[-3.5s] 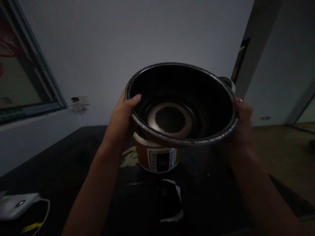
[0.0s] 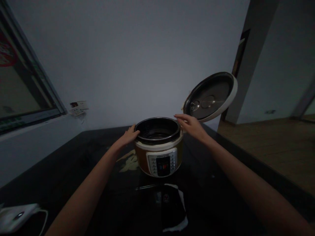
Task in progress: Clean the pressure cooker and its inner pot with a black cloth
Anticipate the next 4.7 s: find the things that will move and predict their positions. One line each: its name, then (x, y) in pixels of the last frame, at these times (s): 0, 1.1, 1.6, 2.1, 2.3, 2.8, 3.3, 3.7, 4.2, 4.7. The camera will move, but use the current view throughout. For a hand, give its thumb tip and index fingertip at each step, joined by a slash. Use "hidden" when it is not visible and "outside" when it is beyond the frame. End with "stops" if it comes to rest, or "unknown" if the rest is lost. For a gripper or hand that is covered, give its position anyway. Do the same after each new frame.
cream and maroon cooker lid: (210, 97) hidden hidden (180, 99) (171, 107) (159, 126) (158, 128) (157, 128) (157, 126) (157, 129)
left hand: (140, 129)/(139, 124) (129, 128)/(130, 125) (130, 129)/(131, 125) stops

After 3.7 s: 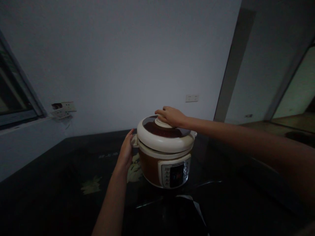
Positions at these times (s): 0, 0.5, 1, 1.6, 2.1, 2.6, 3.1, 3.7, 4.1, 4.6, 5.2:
black cloth with white trim: (190, 217) (190, 217) (190, 217) (190, 217) (190, 217) (191, 219) (205, 198) (181, 116) (179, 122) (181, 127) (192, 126)
left hand: (133, 135)/(135, 129) (134, 135)/(136, 129) (134, 135)/(136, 129) (135, 135)/(135, 129) (131, 134)/(132, 129) (139, 134)/(142, 131) (160, 145)/(167, 146) (160, 145)/(164, 141) (160, 144)/(163, 140) (158, 143)/(162, 139) (153, 140)/(158, 139)
right hand: (158, 117)/(156, 114) (158, 115)/(156, 112) (156, 119)/(154, 117) (155, 122)/(154, 119) (159, 122)/(156, 111) (194, 216)/(192, 202) (207, 200)/(204, 194) (183, 116)/(177, 112) (180, 122)/(174, 118) (179, 132)/(172, 124) (190, 131)/(185, 124)

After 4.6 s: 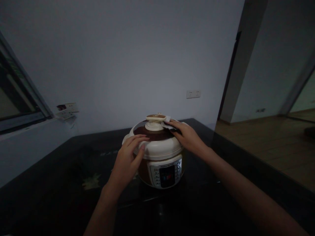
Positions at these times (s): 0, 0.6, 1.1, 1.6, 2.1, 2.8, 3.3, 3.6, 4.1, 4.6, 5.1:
black cloth with white trim: (172, 127) (182, 126) (140, 146) (150, 146) (131, 123) (138, 131) (149, 114) (157, 109) (174, 115) (169, 113) (162, 111)
left hand: (144, 145)/(149, 140) (138, 142)/(143, 140) (130, 141)/(135, 137) (154, 158)/(155, 136) (130, 122)/(131, 122) (140, 132)/(142, 127) (153, 116)/(151, 117) (159, 108)/(158, 111) (172, 115)/(171, 116) unknown
right hand: (170, 131)/(164, 123) (181, 130)/(177, 123) (139, 154)/(134, 142) (178, 138)/(172, 135) (167, 139)/(162, 136) (165, 141)/(160, 136) (166, 141)/(161, 136) (166, 142)/(161, 136) (166, 142)/(161, 137) (164, 146)/(160, 141) (164, 146)/(159, 141)

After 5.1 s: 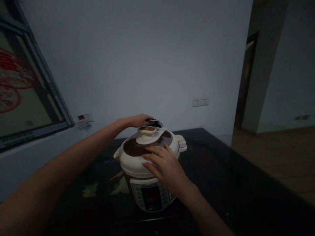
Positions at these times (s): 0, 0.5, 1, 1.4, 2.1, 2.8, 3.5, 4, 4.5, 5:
black cloth with white trim: (155, 123) (151, 124) (142, 126) (136, 128) (157, 142) outside outside stops
left hand: (155, 125)/(156, 126) (153, 125)/(154, 126) (147, 126)/(146, 128) (138, 124)/(138, 129) (150, 144)/(158, 136) outside (102, 148)/(108, 140) unknown
right hand: (142, 164)/(141, 158) (143, 164)/(141, 159) (142, 164)/(141, 159) (144, 163)/(142, 159) (168, 148)/(164, 139) (177, 163)/(172, 159) (137, 130)/(143, 126) (135, 132)/(145, 130) stops

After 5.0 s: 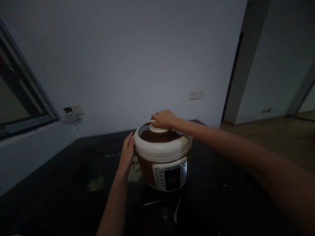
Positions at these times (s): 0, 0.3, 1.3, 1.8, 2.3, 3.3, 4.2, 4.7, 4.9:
right hand: (148, 123)/(154, 120) (149, 123)/(153, 120) (150, 124)/(153, 121) (150, 125)/(153, 121) (196, 105)/(189, 103) (191, 126)/(187, 124) (194, 126)/(188, 125) stops

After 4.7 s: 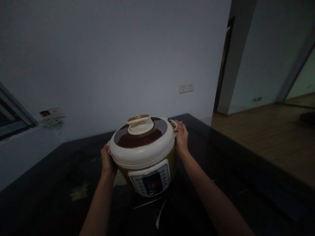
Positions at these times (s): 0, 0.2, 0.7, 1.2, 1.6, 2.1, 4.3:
brown and cream pressure cooker: (144, 162) (144, 162) (144, 163) (143, 163) (142, 162) (144, 157) (154, 159)
cream and maroon cooker lid: (142, 139) (142, 139) (141, 141) (140, 140) (140, 140) (142, 138) (156, 139)
left hand: (108, 143)/(116, 142) (108, 144)/(116, 143) (109, 144)/(116, 143) (110, 144)/(116, 144) (112, 144)/(119, 140) (114, 141)/(121, 136) (125, 143)/(132, 141)

